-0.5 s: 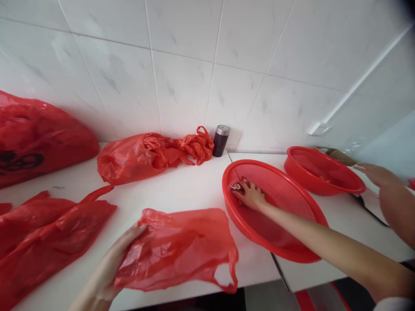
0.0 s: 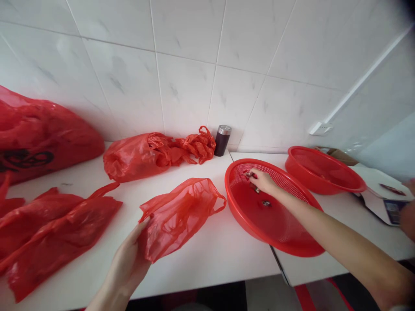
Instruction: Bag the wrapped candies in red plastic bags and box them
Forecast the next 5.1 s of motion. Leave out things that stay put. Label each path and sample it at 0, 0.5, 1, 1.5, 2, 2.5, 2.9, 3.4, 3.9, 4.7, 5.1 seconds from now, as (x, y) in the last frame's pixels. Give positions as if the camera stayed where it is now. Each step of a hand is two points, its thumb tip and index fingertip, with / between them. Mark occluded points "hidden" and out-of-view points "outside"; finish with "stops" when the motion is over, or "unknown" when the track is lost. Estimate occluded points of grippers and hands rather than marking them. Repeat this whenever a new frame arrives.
red plastic candy bag: (180, 218) (178, 215) (175, 212) (175, 213) (166, 215) (153, 191) (155, 211) (143, 242) (131, 247) (154, 229) (154, 226)
handful of wrapped candies: (252, 180) (189, 194) (181, 209) (181, 209) (181, 209) hidden hidden hidden hidden hidden hidden
small wrapped candy: (266, 204) (266, 204) (266, 204) (238, 176) hidden hidden hidden hidden hidden hidden hidden
left hand: (153, 223)/(156, 216) (158, 213)/(162, 209) (139, 210)/(142, 209) (137, 212)/(141, 210) (117, 212)/(118, 220) (83, 158)/(87, 171) (129, 172)/(141, 148) (145, 175)/(147, 193) (148, 224)/(156, 222) (119, 220)/(129, 222) (123, 213)/(131, 213)
right hand: (249, 177)/(247, 177) (187, 194)/(183, 195) (244, 189)/(241, 186) (230, 179)/(231, 179) (212, 194)/(202, 188) (208, 142)/(209, 134) (192, 150)/(184, 140) (147, 182)/(148, 180) (152, 185)/(142, 179) (187, 179)/(186, 180) (168, 202)/(174, 187)

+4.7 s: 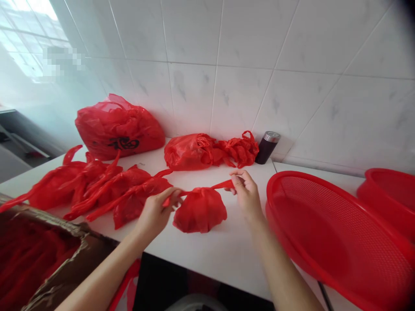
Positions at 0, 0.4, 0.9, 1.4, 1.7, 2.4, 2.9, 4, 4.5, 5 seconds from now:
red plastic candy bag: (200, 211) (197, 211) (199, 207) (201, 203) (202, 203) (201, 206) (193, 215) (148, 214) (163, 203) (158, 208)
left hand: (179, 195)/(183, 200) (178, 192)/(182, 194) (184, 190)/(184, 195) (180, 193)/(180, 198) (172, 194)/(170, 197) (198, 197)/(199, 192) (195, 204)/(189, 207) (178, 214)/(184, 201) (213, 223)/(215, 218) (157, 201)/(150, 191)
right hand: (233, 176)/(230, 177) (210, 194)/(216, 182) (219, 189)/(216, 189) (227, 187)/(223, 186) (227, 184)/(223, 182) (211, 190)/(219, 177) (212, 190)/(214, 179) (213, 191)/(214, 188) (385, 253)/(378, 246) unknown

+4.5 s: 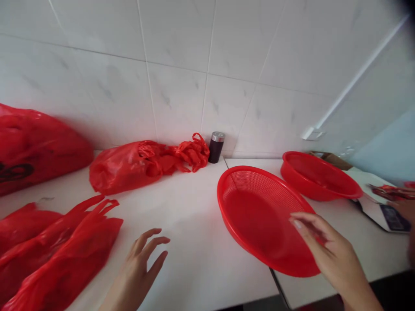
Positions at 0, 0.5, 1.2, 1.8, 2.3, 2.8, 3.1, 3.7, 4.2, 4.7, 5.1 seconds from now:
red plastic candy bag: (75, 259) (72, 267) (86, 269) (19, 297) (74, 261) hidden outside outside outside hidden hidden
red plastic candy bag: (39, 255) (39, 255) (39, 255) (39, 255) (39, 255) (39, 255) (39, 255) (39, 255) (39, 255) (39, 255) (10, 267)
left hand: (162, 252)/(166, 243) (65, 259)/(51, 247) (75, 266)/(73, 270) (11, 283)/(5, 295) (59, 256)/(58, 252) unknown

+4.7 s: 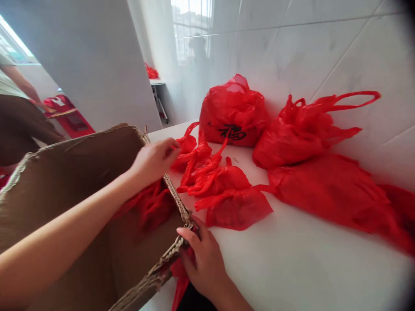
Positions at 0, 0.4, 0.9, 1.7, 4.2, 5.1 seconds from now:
red plastic candy bag: (237, 210) (244, 211) (137, 199) (158, 222) hidden hidden
red plastic candy bag: (226, 181) (226, 181) (226, 181) (226, 181) (164, 219) (162, 224)
red plastic candy bag: (205, 173) (205, 173) (205, 173) (205, 173) (205, 173) (180, 211)
left hand: (182, 156)/(182, 156) (245, 201)/(238, 199) (134, 183)/(145, 178) (157, 165)/(157, 162) (176, 205)/(176, 202) unknown

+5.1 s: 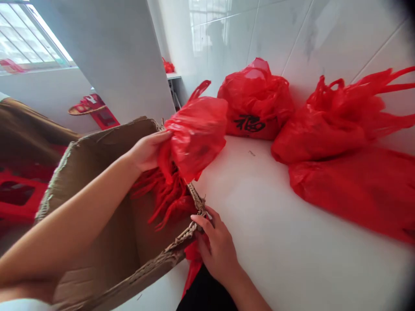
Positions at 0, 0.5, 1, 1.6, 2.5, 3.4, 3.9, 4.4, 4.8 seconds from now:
red plastic candy bag: (191, 199) (176, 224) (173, 212) hidden hidden hidden hidden hidden hidden
red plastic candy bag: (210, 148) (210, 148) (210, 148) (210, 144) hidden (179, 223) (179, 223) hidden hidden
red plastic candy bag: (190, 144) (190, 144) (190, 144) (190, 144) (190, 144) (192, 139) (138, 212) (143, 250) hidden
right hand: (202, 234)/(192, 218) (203, 232)/(192, 217) (203, 232)/(192, 217) (203, 233)/(192, 218) (204, 233)/(193, 218) (204, 232)/(192, 218) (203, 232)/(192, 218) (203, 233)/(193, 218) (209, 247)/(201, 221)

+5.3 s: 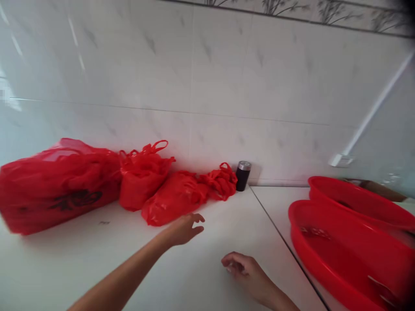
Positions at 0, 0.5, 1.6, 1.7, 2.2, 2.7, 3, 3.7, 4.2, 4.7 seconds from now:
empty red plastic bag: (219, 184) (227, 180) (221, 248) (225, 252) (234, 292) (232, 264) (238, 248) (213, 272) (224, 286) (243, 310)
left hand: (200, 227)/(202, 221) (216, 234)/(218, 227) (214, 242)/(213, 244) (209, 245)/(206, 248) (200, 260)/(201, 267) (188, 257)/(186, 253) (218, 264)/(209, 249) (163, 257)/(157, 247) (196, 252)/(201, 247) (209, 268)/(209, 258)
right hand: (228, 262)/(222, 263) (224, 186)/(224, 177) (245, 265)/(241, 267) (254, 259)/(251, 261) (249, 252)/(244, 244) (268, 235)/(269, 239) (252, 236)/(253, 235) (245, 300)/(224, 259) (253, 294)/(252, 307) (318, 268)/(309, 252)

